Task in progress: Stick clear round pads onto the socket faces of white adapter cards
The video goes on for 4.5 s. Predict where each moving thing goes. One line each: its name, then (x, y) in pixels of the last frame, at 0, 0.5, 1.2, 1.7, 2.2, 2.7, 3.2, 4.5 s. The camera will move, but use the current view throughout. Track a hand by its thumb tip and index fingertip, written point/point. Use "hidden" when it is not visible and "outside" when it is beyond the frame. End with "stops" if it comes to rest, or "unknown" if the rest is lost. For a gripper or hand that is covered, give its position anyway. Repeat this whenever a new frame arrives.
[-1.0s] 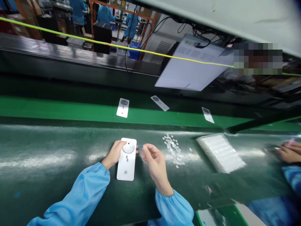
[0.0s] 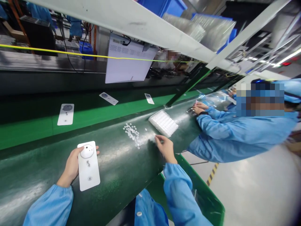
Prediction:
white adapter card: (88, 166) (87, 168) (87, 172) (87, 172) (87, 173) (87, 173) (88, 174) (91, 171)
clear round pad: hidden (144, 130) (101, 156) (101, 157) (103, 157) (103, 157) (102, 158) (97, 157)
left hand: (87, 148)/(93, 145) (88, 146)/(86, 138) (102, 159)/(105, 155) (103, 159)/(103, 158) (101, 159)/(104, 158) (102, 158)/(103, 159) (103, 161)/(104, 156) (99, 161)/(100, 145)
right hand: (156, 138)/(155, 137) (142, 128)/(143, 131) (100, 157)/(102, 162) (101, 158)/(102, 162) (103, 157)/(104, 165) (103, 157)/(105, 162) (102, 158)/(104, 162) (97, 156)/(99, 162)

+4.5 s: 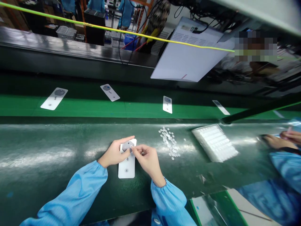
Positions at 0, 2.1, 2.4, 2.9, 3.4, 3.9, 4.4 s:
white adapter card: (127, 159) (108, 97) stops
white adapter card: (110, 92) (86, 97) (108, 113) (120, 149) (120, 151) stops
left hand: (132, 152)/(134, 137) (105, 126)/(111, 126) (104, 124)/(106, 120) (125, 136)/(125, 134) (127, 138)/(126, 138) (121, 136)/(125, 137) (121, 134)/(127, 134)
right hand: (132, 147)/(132, 153) (91, 94)/(94, 92) (108, 124)/(110, 121) (137, 148)/(134, 141) (128, 142)/(121, 138) (129, 138)/(128, 140) (234, 198)/(232, 202)

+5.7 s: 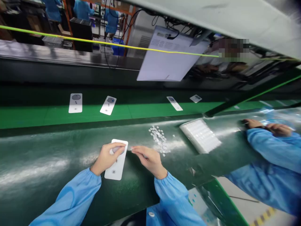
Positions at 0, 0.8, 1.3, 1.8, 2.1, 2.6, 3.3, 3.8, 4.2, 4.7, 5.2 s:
white adapter card: (116, 159) (114, 159) (113, 160) (113, 159) (113, 158) (112, 158) (110, 106) stops
white adapter card: (108, 105) (108, 105) (108, 105) (108, 105) (108, 105) (108, 105) (108, 105) (63, 105) (122, 161) (126, 162) (127, 164)
clear round pad: (130, 150) (128, 152) (127, 150) (123, 149) (123, 149) hidden hidden hidden hidden hidden hidden
left hand: (124, 148)/(125, 147) (127, 153)/(128, 151) (126, 154)/(127, 145) (124, 155)/(120, 133) (122, 154)/(116, 130) (122, 144)/(115, 132) (76, 126)/(75, 121) (78, 107)/(67, 105) (130, 153)/(125, 142) (133, 151)/(132, 143) (129, 148)/(133, 145)
right hand: (136, 153)/(132, 155) (128, 150)/(128, 156) (126, 151)/(127, 155) (123, 150)/(124, 153) (122, 149)/(123, 153) (128, 147)/(124, 155) (102, 124)/(104, 134) (104, 139)/(103, 148) (125, 153)/(119, 156) (142, 153)/(137, 149) (135, 154)/(129, 152)

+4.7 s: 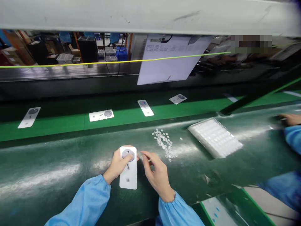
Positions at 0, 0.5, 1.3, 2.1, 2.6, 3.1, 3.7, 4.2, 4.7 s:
white adapter card: (128, 168) (127, 170) (129, 168) (128, 169) (128, 169) (132, 174) (132, 177) (133, 175) (133, 175)
left hand: (134, 156)/(133, 148) (130, 154)/(134, 150) (129, 151)/(132, 150) (129, 151)/(131, 148) (128, 151)/(130, 146) (143, 172)/(143, 162) (144, 174)/(143, 159) (139, 171)/(139, 151) (137, 171)/(139, 150)
right hand: (141, 158)/(137, 154) (135, 159)/(130, 157) (245, 200)/(251, 202) (163, 205)/(160, 193) (164, 215)/(156, 213) (144, 166)/(144, 173) (142, 168)/(141, 171) (139, 166)/(139, 171) (138, 164)/(138, 168)

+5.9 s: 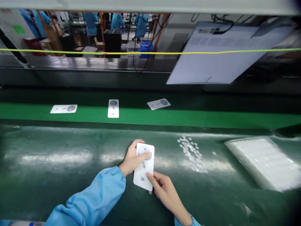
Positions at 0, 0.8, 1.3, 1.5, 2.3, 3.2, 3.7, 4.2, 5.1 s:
white adapter card: (144, 166) (171, 108) stops
white adapter card: (113, 108) (107, 107) (153, 158) (151, 169) (150, 171) (150, 169) (151, 168) (153, 168) (154, 172)
clear round pad: hidden hidden hidden hidden hidden hidden (219, 170) (203, 166) (166, 164)
left hand: (154, 154)/(145, 142) (114, 107)/(108, 103) (152, 167)/(149, 159) (155, 160)/(151, 154) (158, 159)/(155, 164) (152, 150)/(157, 156) (153, 150)/(157, 155) (156, 153)/(152, 143) (168, 173)/(165, 158)
right hand: (146, 177)/(145, 186) (138, 163)/(136, 169) (156, 161)/(146, 160) (154, 173)/(147, 173) (160, 163)/(155, 156) outside (224, 172)/(220, 172) (207, 164)/(199, 170) (166, 165)/(164, 169)

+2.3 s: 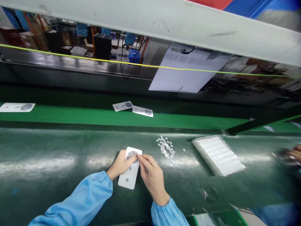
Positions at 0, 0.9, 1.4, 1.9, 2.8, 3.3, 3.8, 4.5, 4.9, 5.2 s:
white adapter card: (130, 168) (133, 166) (137, 166) (136, 166) (135, 169) (134, 171) (134, 172) (136, 170) stops
clear round pad: hidden hidden (185, 164) (173, 160) (144, 161) (144, 161) (145, 163) (143, 160) stops
left hand: (138, 157)/(135, 162) (133, 149)/(137, 155) (134, 149)/(137, 153) (136, 152)/(134, 143) (146, 169)/(144, 156) (143, 163)/(145, 164) (143, 166)/(146, 162) (144, 167)/(143, 152) (140, 167)/(143, 152) (141, 164)/(134, 143)
right hand: (140, 161)/(135, 155) (223, 203)/(221, 204) (189, 164)/(187, 165) (175, 158)/(171, 164) (144, 161)/(142, 166) (145, 162)/(143, 165) (145, 163)/(144, 169) (144, 160)/(142, 164) (143, 161)/(141, 164) (142, 160)/(143, 166)

